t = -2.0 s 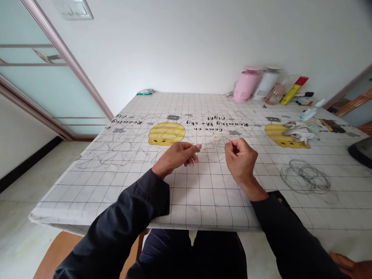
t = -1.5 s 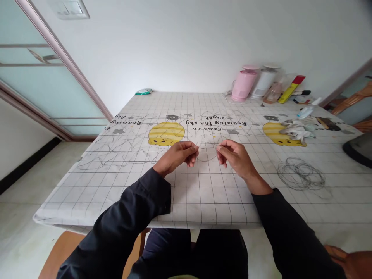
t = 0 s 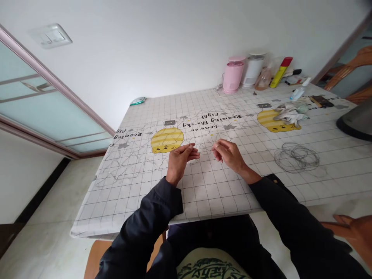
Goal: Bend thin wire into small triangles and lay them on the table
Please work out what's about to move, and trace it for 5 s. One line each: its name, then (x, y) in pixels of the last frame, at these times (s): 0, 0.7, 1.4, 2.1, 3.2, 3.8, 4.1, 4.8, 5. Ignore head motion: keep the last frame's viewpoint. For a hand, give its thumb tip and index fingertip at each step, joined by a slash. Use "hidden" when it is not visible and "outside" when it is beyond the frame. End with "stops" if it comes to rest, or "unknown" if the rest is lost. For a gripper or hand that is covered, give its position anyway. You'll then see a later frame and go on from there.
thin wire piece: (203, 146) (200, 154) (203, 152) (204, 153) (204, 152) (204, 149) (209, 151) (206, 151) (206, 148)
left hand: (195, 145)/(196, 145) (198, 158)/(204, 162) (203, 155)/(205, 155) (203, 158)/(205, 157) (201, 156)/(203, 157) (198, 149)/(195, 152) (202, 152)/(200, 155) (204, 156)/(204, 154) (203, 153)/(199, 148)
right hand: (213, 144)/(215, 152) (203, 159)/(198, 154) (209, 148)/(203, 148) (210, 152)/(204, 151) (216, 152)/(208, 145) (212, 151)/(207, 150) (214, 148)/(209, 146) (209, 153)/(204, 151) (212, 150)/(207, 148)

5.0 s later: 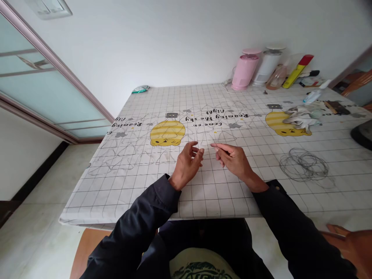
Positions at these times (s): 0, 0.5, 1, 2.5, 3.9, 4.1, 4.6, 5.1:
left hand: (204, 151)/(201, 145) (204, 155)/(204, 147) (205, 151)/(201, 144) (151, 128)/(156, 126) (203, 160)/(211, 150) (205, 160)/(212, 150) (206, 159)/(211, 150) (200, 148)/(201, 144)
right hand: (215, 149)/(209, 146) (216, 150)/(208, 146) (219, 149)/(211, 145) (215, 156)/(212, 154) (211, 172)/(210, 154) (209, 173)/(207, 157) (210, 173)/(207, 156) (310, 178)/(305, 168)

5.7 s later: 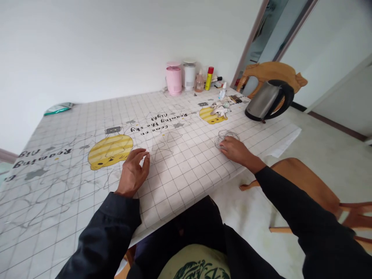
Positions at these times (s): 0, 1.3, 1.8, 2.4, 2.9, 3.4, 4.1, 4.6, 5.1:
thin wire piece: (223, 140) (239, 132) (242, 123) (172, 142) (150, 150) (150, 145) (150, 148) stops
left hand: (149, 156)/(150, 155) (155, 157)/(156, 155) (160, 159)/(160, 156) (165, 156)/(166, 150) (142, 148)/(151, 157) (132, 147)/(142, 147) (143, 150)/(145, 151) (140, 145)/(147, 148) (145, 151)/(146, 152)
right hand: (222, 148)/(222, 149) (246, 121)/(249, 124) (245, 116)/(245, 116) (172, 130)/(176, 132) (152, 139)/(156, 142) (156, 138)/(154, 142) (157, 148)/(154, 149) stops

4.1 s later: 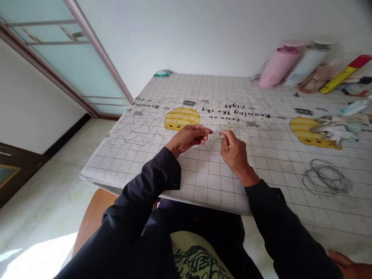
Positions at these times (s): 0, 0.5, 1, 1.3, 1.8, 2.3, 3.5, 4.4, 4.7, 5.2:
left hand: (211, 132)/(211, 134) (210, 125)/(214, 132) (213, 133)/(212, 135) (210, 122)/(212, 133) (214, 134)/(217, 136) (217, 138)/(224, 138) (214, 140)/(222, 140) (213, 138)/(218, 133) (216, 136)/(217, 137) (218, 132)/(219, 136)
right hand: (223, 136)/(218, 136) (224, 138)/(218, 136) (225, 138)/(217, 134) (224, 135)/(222, 134) (224, 137)/(220, 136) (224, 136)/(223, 144) (219, 140)/(216, 141) (216, 138)/(215, 142) (220, 133)/(219, 137) (236, 127)/(231, 129)

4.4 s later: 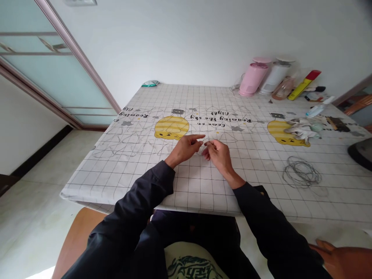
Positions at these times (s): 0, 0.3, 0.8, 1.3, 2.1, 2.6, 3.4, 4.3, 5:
left hand: (202, 143)/(206, 139) (205, 142)/(206, 143) (206, 138)/(208, 142) (200, 130)/(202, 144) (205, 139)/(199, 151) (207, 143)/(207, 145) (199, 147)/(197, 154) (199, 143)/(196, 151) (196, 146)/(197, 152)
right hand: (205, 143)/(205, 147) (208, 139)/(207, 142) (221, 133)/(218, 134) (213, 140)/(212, 142) (205, 148)/(202, 150) (214, 141)/(212, 143) (214, 142)/(211, 141) (211, 150)/(204, 140) (208, 152)/(199, 144)

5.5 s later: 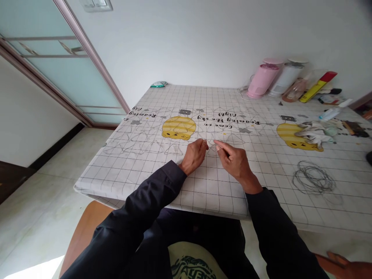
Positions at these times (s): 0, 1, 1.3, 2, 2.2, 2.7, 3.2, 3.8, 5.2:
thin wire piece: (211, 143) (214, 145) (213, 144) (216, 142) (215, 145) (216, 142) (215, 144) (216, 149) (216, 141)
left hand: (206, 140)/(207, 150) (205, 145)/(206, 145) (207, 147)/(209, 146) (213, 138)/(214, 140) (212, 136)/(213, 141) (212, 140)/(211, 142) (211, 144)/(210, 144) (218, 152)/(217, 154) (214, 143)/(211, 145)
right hand: (219, 148)/(213, 143) (220, 148)/(217, 146) (221, 149)/(218, 148) (220, 150)/(217, 149) (219, 152)/(215, 151) (222, 148)/(219, 147) (218, 148)/(218, 149) (221, 147)/(217, 148) (223, 142)/(219, 145)

